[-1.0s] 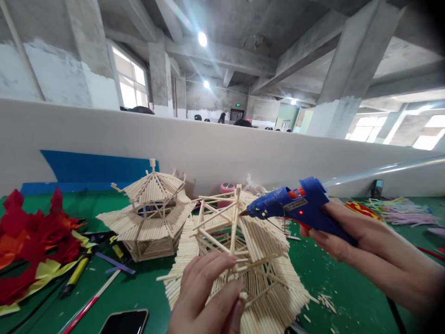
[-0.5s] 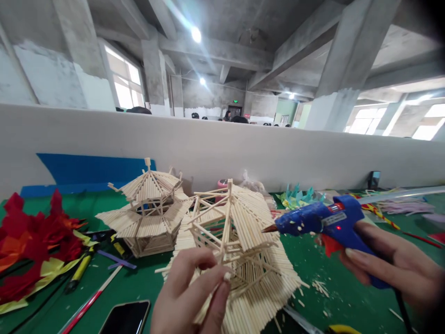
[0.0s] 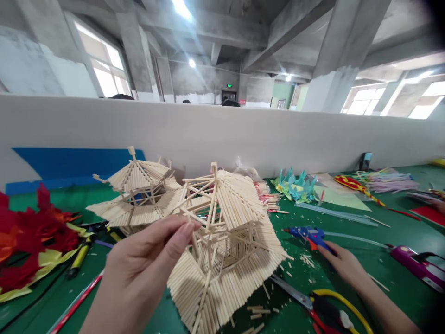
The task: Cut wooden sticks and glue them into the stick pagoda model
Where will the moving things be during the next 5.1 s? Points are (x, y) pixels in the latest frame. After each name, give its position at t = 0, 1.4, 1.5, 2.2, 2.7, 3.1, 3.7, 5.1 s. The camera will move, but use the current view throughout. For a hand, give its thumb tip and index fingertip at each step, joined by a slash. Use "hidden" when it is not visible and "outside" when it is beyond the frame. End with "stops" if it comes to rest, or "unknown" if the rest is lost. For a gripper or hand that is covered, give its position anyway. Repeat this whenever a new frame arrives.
short wooden stick: (193, 217) (211, 207) (210, 205) (211, 202) (212, 199) (214, 199) (217, 202) (219, 203)
left hand: (189, 233)/(198, 229) (202, 239)/(217, 224) (203, 240)/(220, 223) (209, 235)/(223, 222) (208, 233)/(224, 220) (210, 231)/(224, 212) (211, 230)/(227, 209) (212, 230)/(225, 214)
right hand: (319, 243)/(320, 243) (226, 240)/(213, 190) (224, 239)/(212, 189) (224, 233)/(211, 184) (226, 233)/(215, 183) (224, 237)/(215, 190) (227, 230)/(222, 226) (234, 234)/(230, 218)

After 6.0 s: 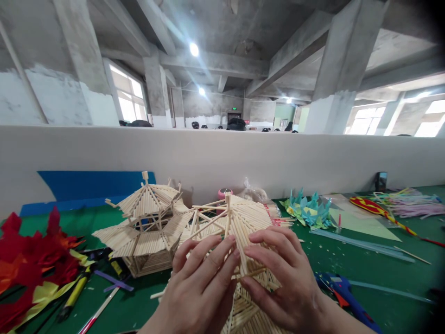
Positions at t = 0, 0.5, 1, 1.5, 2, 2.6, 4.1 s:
left hand: (226, 273)/(243, 258) (226, 273)/(242, 256) (227, 273)/(242, 256) (226, 274)/(240, 259) (219, 273)/(238, 260) (225, 231)/(227, 246) (235, 229)/(234, 213)
right hand: (250, 277)/(246, 254) (249, 274)/(244, 265) (252, 274)/(243, 268) (249, 276)/(243, 268) (248, 275)/(243, 268) (248, 274)/(246, 264) (250, 274)/(247, 263)

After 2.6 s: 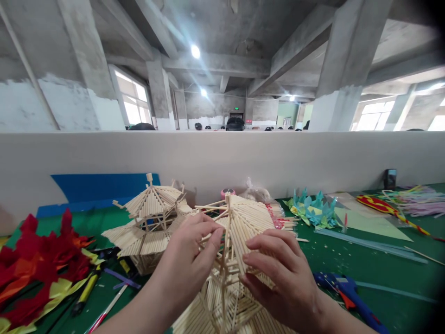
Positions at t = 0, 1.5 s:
left hand: (225, 230)/(228, 245) (235, 228)/(234, 213)

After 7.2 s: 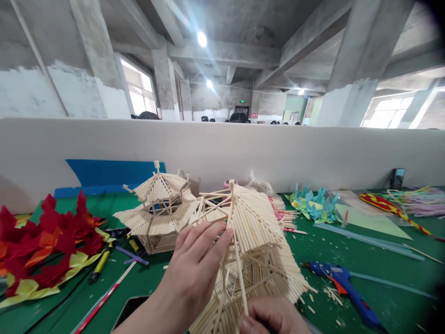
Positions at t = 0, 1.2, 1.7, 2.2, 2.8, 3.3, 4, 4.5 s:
left hand: (212, 251)/(234, 235) (217, 264)/(234, 239) (214, 262)/(236, 239) (219, 261)/(237, 238) (219, 262)/(237, 239) (211, 288)/(224, 271) (250, 265)/(254, 268) (248, 258)/(252, 258)

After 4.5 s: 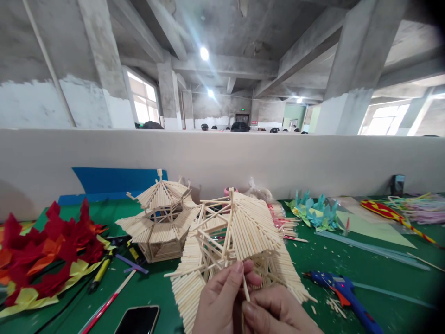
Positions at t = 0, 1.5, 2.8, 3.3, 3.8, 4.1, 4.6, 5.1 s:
long wooden stick: (246, 290) (246, 291) (246, 293) outside outside outside outside outside

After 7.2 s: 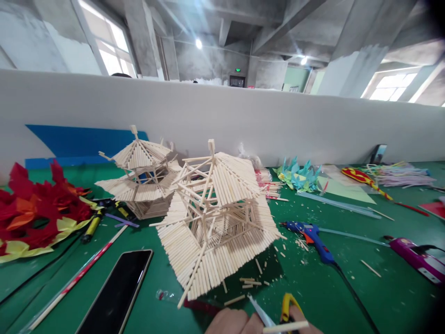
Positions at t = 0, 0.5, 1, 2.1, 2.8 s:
long wooden stick: hidden hidden (239, 322) (234, 332) outside

